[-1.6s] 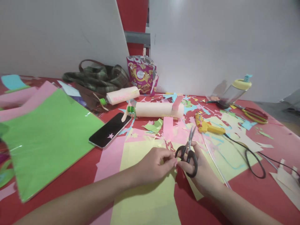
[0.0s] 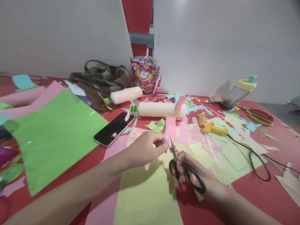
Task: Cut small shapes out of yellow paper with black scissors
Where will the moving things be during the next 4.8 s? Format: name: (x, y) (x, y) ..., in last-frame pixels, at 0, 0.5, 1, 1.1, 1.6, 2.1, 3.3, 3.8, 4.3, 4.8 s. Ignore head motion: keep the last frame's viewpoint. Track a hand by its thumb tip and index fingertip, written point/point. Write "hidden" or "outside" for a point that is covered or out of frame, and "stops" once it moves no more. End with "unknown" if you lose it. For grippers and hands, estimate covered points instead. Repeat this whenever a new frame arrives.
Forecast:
right hand: (194, 179)/(182, 168) (194, 179)/(182, 169) (194, 178)/(183, 169) (195, 179)/(183, 170) (192, 175)/(183, 169) (195, 176)/(181, 170) (189, 175)/(182, 170) (189, 173)/(182, 169) stops

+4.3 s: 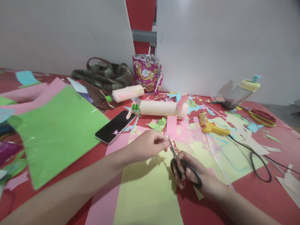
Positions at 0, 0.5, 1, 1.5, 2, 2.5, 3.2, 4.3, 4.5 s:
black-handled scissors: (176, 157) (176, 157) (177, 155) (177, 156) (177, 158) (176, 159) (181, 153) (193, 150) (188, 155)
small pink paper star template: (169, 142) (169, 142) (172, 144) (172, 145) (172, 147) (172, 146) (172, 145) (180, 160) (179, 162)
small yellow paper star cutout: (169, 140) (169, 141) (172, 142) (172, 143) (173, 145) (172, 145) (172, 143) (176, 158) (177, 162)
left hand: (169, 144)/(165, 153) (170, 144)/(166, 154) (172, 143)/(171, 154) (173, 144)/(172, 155) (173, 146)/(168, 158) (173, 147)/(168, 158) (173, 146)/(171, 159) (174, 160)/(175, 170) (175, 166)/(176, 169)
right hand: (188, 170)/(183, 168) (188, 171)/(182, 168) (186, 167)/(181, 166) (184, 165)/(179, 166) (181, 168)/(178, 171) (178, 169)/(177, 171) (184, 162)/(182, 160) (183, 161)/(193, 153) (180, 167)/(190, 156)

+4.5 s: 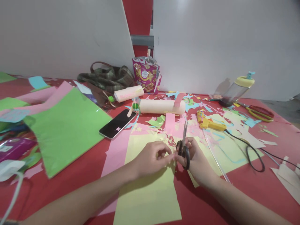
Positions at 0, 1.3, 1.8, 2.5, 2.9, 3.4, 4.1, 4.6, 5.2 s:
small pink paper star template: (175, 153) (172, 156) (172, 157) (172, 158) (171, 158) (171, 158) (172, 156) (175, 154) (174, 157)
small yellow paper star cutout: (173, 153) (155, 131) (141, 130) hidden hidden hidden hidden hidden hidden
yellow paper scrap: hidden (157, 139) (157, 139) (157, 139) (157, 139) (156, 137) (164, 145) (168, 150) (173, 152)
left hand: (171, 156)/(172, 160) (153, 133)/(154, 138) (139, 130)/(138, 133) (154, 145)/(153, 134) (154, 147)/(149, 139) (151, 142)/(151, 139) (160, 143)/(156, 144) (167, 151)/(166, 149) (173, 158)/(177, 152)

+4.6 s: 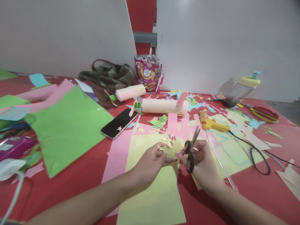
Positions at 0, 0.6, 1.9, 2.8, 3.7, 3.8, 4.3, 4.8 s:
black-handled scissors: (191, 148) (184, 150) (190, 152) (184, 155) (178, 158) (177, 158) (174, 158) (174, 160)
small pink paper star template: (178, 155) (178, 158) (178, 162) hidden (161, 139) (162, 141) (164, 143) (164, 144)
yellow paper scrap: (172, 151) (176, 153) (181, 154) (178, 158) (161, 133) (163, 135) (164, 137) (164, 138)
left hand: (170, 152)/(169, 150) (177, 159)/(180, 153) (178, 169)/(178, 149) (173, 163)/(172, 171) (161, 139)/(160, 148) (163, 140)/(160, 149) (164, 143)/(162, 151) (165, 143)/(162, 153)
right hand: (181, 156)/(192, 149) (178, 160)/(186, 151) (180, 161)/(191, 152) (177, 166)/(186, 155) (180, 166)/(180, 161) (180, 167)/(179, 162) (180, 165)/(178, 165) (177, 166)/(177, 167)

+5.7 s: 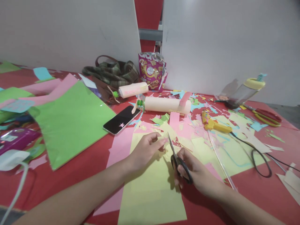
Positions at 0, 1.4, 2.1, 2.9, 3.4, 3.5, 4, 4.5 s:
black-handled scissors: (176, 157) (173, 162) (182, 151) (183, 150) (188, 147) (186, 149) (182, 151) (185, 149)
small pink paper star template: (167, 141) (160, 146) (162, 142) (175, 161) (177, 156) (175, 158) (175, 162) (176, 158)
yellow paper scrap: (167, 135) (164, 142) (165, 139) (170, 157) (176, 152) (173, 153) (174, 157) (174, 154)
left hand: (166, 139)/(163, 147) (161, 148)/(156, 151) (165, 141)/(159, 148) (173, 160)/(170, 167) (176, 160)/(174, 168) (177, 159)/(175, 173) (173, 164)/(163, 173) (176, 157)/(171, 169)
right hand: (178, 164)/(184, 166) (177, 169)/(182, 168) (185, 156)/(186, 157) (176, 165)/(186, 153) (178, 157)/(190, 149) (177, 159)/(188, 150) (174, 165)/(184, 153) (177, 158)/(187, 149)

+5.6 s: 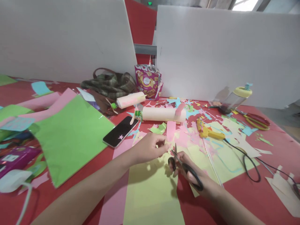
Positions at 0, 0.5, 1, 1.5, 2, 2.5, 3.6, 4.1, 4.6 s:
left hand: (169, 145)/(162, 154) (168, 146)/(163, 156) (169, 147)/(163, 157) (169, 148)/(164, 157) (170, 148)/(163, 157) (171, 147)/(163, 158) (170, 150)/(162, 158) (170, 150)/(161, 159) (171, 150)/(162, 160)
right hand: (190, 174)/(179, 165) (189, 175)/(181, 167) (189, 174)/(180, 167) (189, 174)/(181, 168) (187, 176)/(180, 169) (187, 176)/(181, 168) (185, 176)/(180, 170) stops

